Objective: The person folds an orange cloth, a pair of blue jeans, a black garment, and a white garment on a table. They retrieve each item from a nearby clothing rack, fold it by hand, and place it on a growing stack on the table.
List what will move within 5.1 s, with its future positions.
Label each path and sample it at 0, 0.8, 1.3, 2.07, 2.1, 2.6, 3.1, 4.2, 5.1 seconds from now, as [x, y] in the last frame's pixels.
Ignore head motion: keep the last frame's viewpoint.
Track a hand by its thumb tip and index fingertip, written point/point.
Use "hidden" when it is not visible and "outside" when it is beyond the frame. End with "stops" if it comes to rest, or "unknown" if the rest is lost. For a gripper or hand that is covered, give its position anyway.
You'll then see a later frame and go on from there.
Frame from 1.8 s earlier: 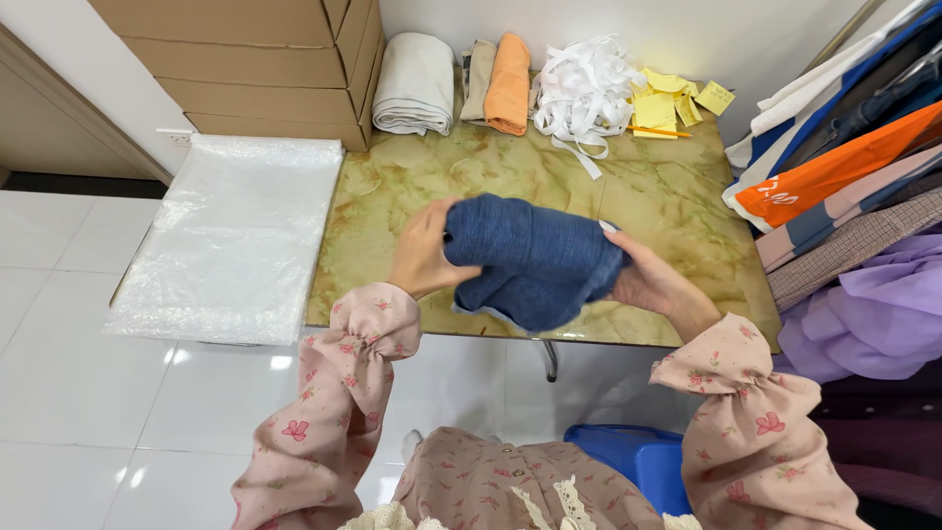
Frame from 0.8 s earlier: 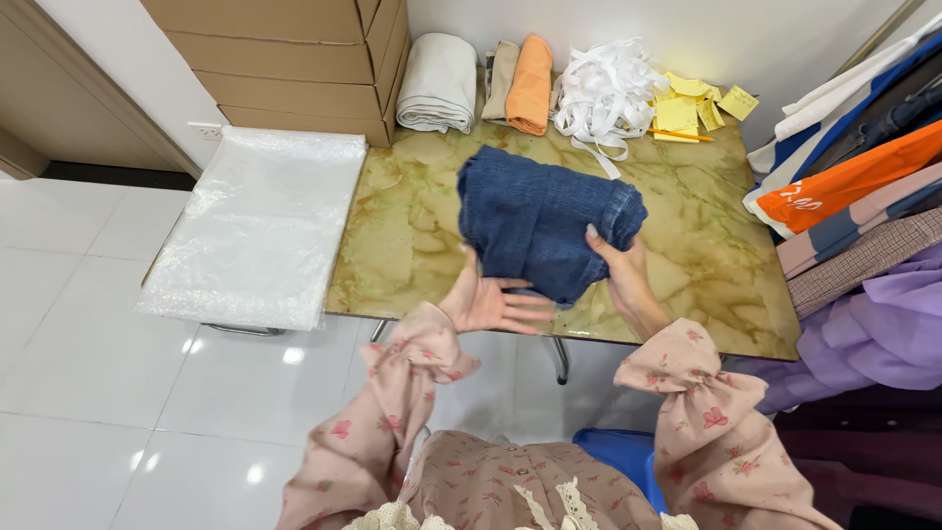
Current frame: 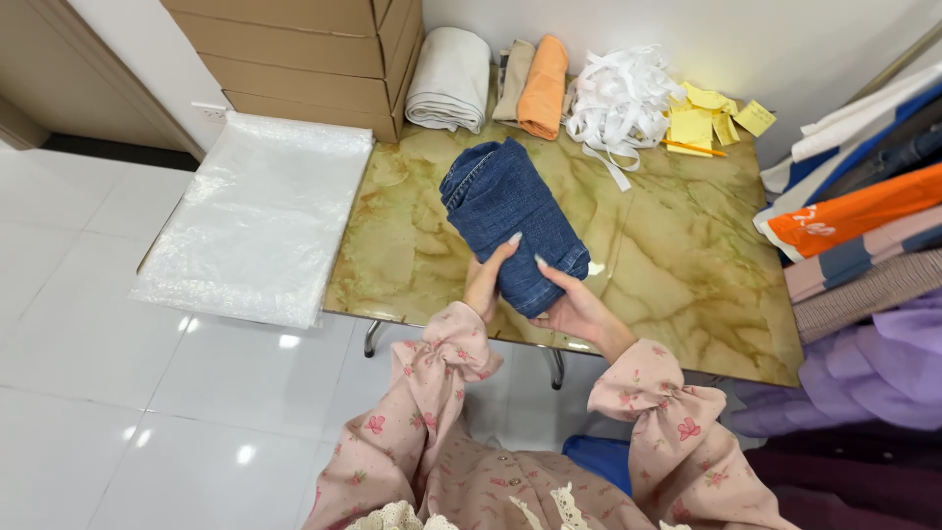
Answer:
blue jeans: [514, 224] [460, 74] [440, 25] [444, 47] [445, 47] [439, 19] [445, 32] stops
left hand: [520, 230]/[495, 227] [458, 91]/[436, 99] [441, 57]/[439, 45] [458, 90]/[445, 72] [459, 90]/[445, 72] [452, 62]/[444, 44] [493, 64]/[503, 61] outside outside
right hand: [539, 260]/[525, 281] [469, 84]/[469, 105] [450, 33]/[447, 59] [432, 54]/[437, 40] [432, 54]/[437, 40] [474, 51]/[473, 28] [628, 54]/[624, 44] outside outside

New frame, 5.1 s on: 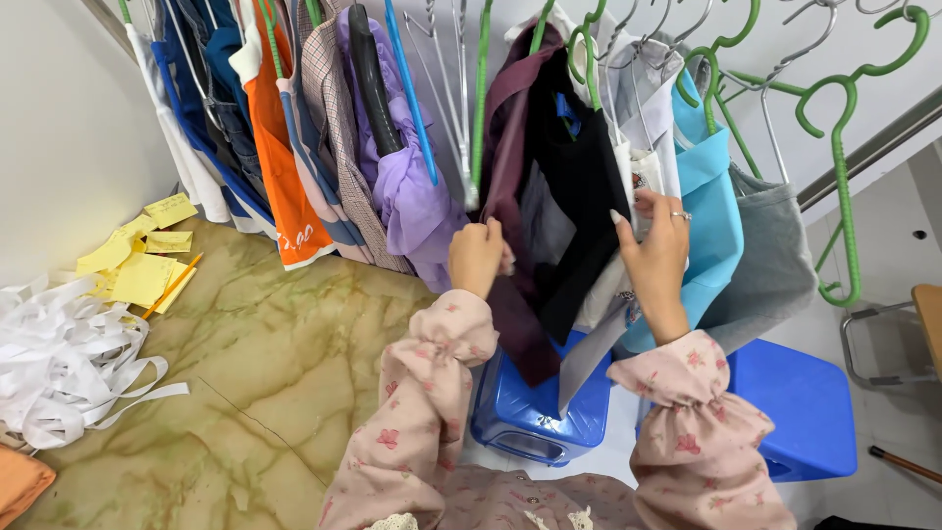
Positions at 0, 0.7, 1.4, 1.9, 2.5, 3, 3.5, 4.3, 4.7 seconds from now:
black printed T-shirt: [577, 199] [564, 220] [534, 243] [543, 294] [581, 334] [581, 436] outside outside outside
left hand: [499, 224]/[510, 257] [600, 168]/[578, 148] [568, 232]/[561, 233] [570, 241]/[557, 238] [555, 259]/[570, 247] [541, 352]/[529, 309] [421, 509]/[435, 437] outside outside
right hand: [616, 219]/[636, 196] [583, 237]/[596, 241] [553, 261]/[571, 266] [571, 267]/[587, 275] [613, 279]/[600, 276] [537, 364]/[541, 352] outside/[446, 527] outside outside

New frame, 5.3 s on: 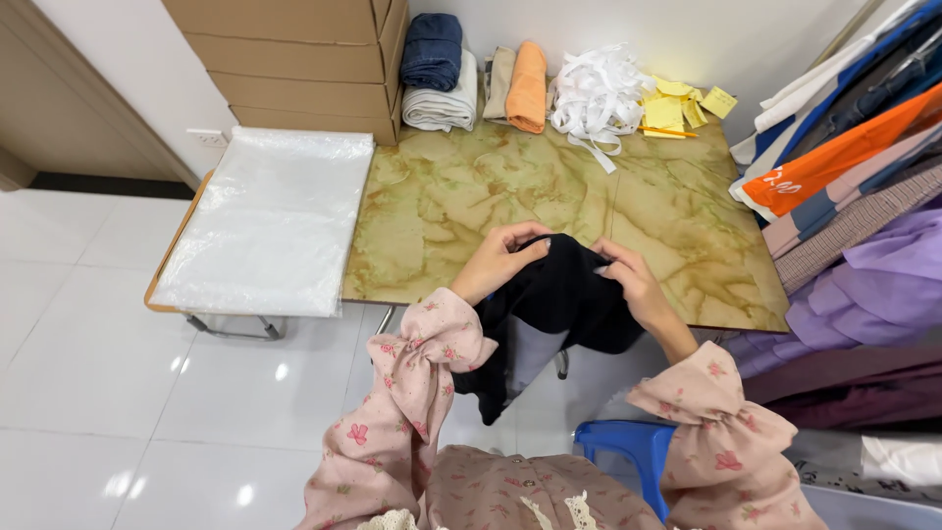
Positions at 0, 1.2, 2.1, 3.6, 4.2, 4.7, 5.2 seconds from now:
black printed T-shirt: [542, 312] [514, 330] [508, 305] [544, 302] [510, 300] [530, 323] [523, 314]
left hand: [552, 244]/[561, 237] [528, 259]/[547, 262] [501, 239]/[512, 243] [565, 249]/[551, 234] [542, 230]/[539, 220] [554, 257]/[550, 249] [542, 263]/[534, 254]
right hand: [600, 272]/[585, 263] [555, 287]/[561, 264] [564, 290]/[577, 272] [588, 233]/[584, 232] [572, 270]/[567, 255] [551, 266]/[553, 263] [554, 269]/[564, 259]

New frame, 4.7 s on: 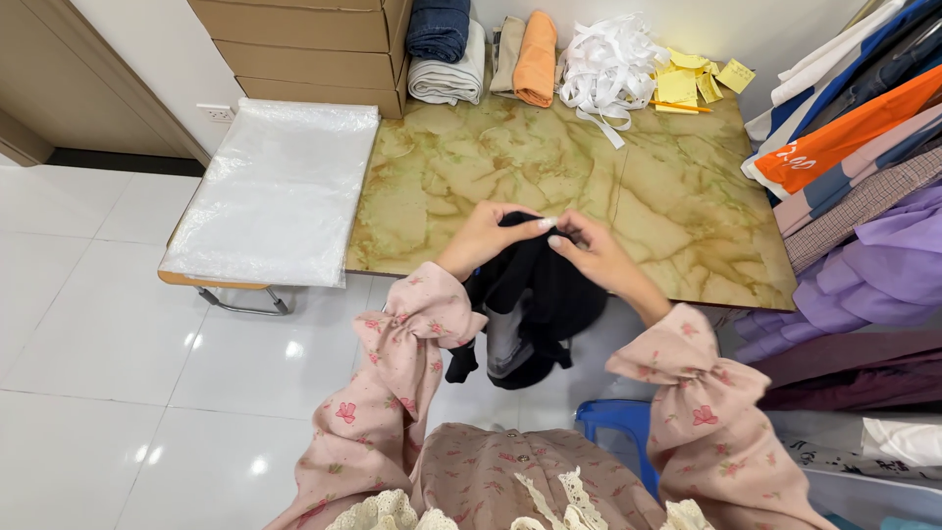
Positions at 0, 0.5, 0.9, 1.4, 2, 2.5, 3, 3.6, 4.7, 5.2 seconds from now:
black printed T-shirt: [527, 294] [520, 285] [523, 289] [528, 275] [521, 292] [561, 287] [551, 291] [568, 289] [566, 285] [568, 300]
left hand: [551, 227]/[549, 221] [539, 233]/[532, 225] [537, 207]/[539, 201] [547, 192]/[545, 191] [550, 222]/[545, 220] [514, 284]/[508, 268] [463, 269]/[450, 245] [469, 234]/[463, 229] [479, 238]/[473, 231] [461, 206]/[463, 196]
right hand: [549, 239]/[552, 236] [552, 240]/[562, 231] [569, 213]/[573, 209] [561, 244]/[574, 246] [550, 229]/[553, 230] [625, 203]/[626, 199] [681, 222]/[680, 217] [683, 200]/[664, 216] [691, 200]/[669, 212] [656, 221]/[633, 230]

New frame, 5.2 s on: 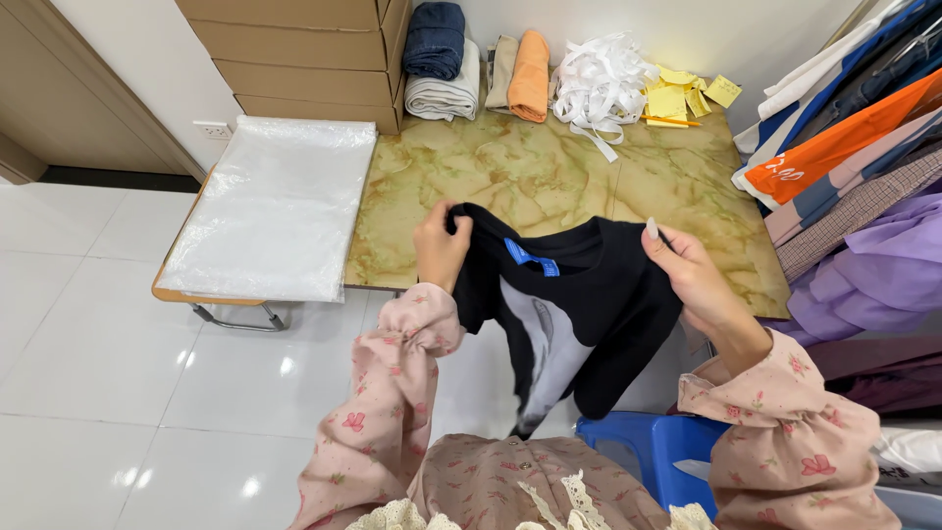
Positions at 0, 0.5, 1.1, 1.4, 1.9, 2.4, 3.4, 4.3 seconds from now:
black printed T-shirt: [562, 306] [534, 310] [530, 294] [523, 316] [525, 311] [506, 290] [515, 291] [506, 282]
left hand: [456, 216]/[458, 206] [437, 266]/[414, 245] [521, 234]/[518, 250] [544, 237]/[555, 250] [548, 261]/[543, 244] [528, 235]/[516, 232] [508, 261]/[501, 252] [492, 238]/[471, 201]
right hand: [646, 228]/[624, 237] [652, 284]/[692, 262] [525, 227]/[540, 241] [518, 281]/[533, 262] [551, 299]/[546, 236] [541, 252]/[533, 240] [570, 219]/[539, 230] [543, 228]/[546, 223]

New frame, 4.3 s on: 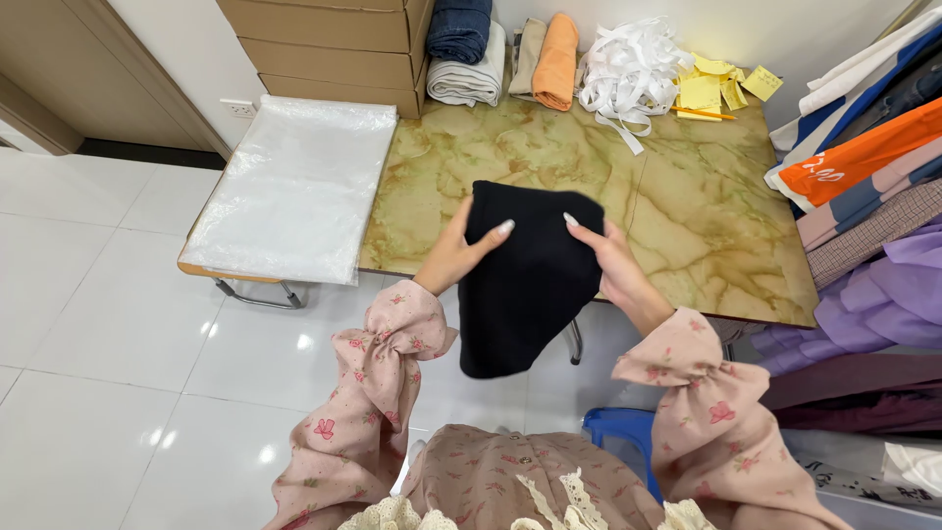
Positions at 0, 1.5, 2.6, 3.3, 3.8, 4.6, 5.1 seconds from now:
black printed T-shirt: [524, 272] [520, 279] [513, 287] [522, 274] [512, 242] [543, 264] [526, 254]
left hand: [512, 227]/[493, 189] [533, 220]/[495, 196] [491, 216]/[496, 230] [531, 228]/[477, 186] [494, 192]/[466, 191] [511, 279]/[476, 177] [507, 209]/[458, 196]
right hand: [565, 219]/[568, 215] [563, 248]/[569, 217] [560, 274]/[565, 229] [572, 233]/[569, 225] [559, 245]/[559, 240] [577, 220]/[564, 234] [613, 226]/[567, 233]

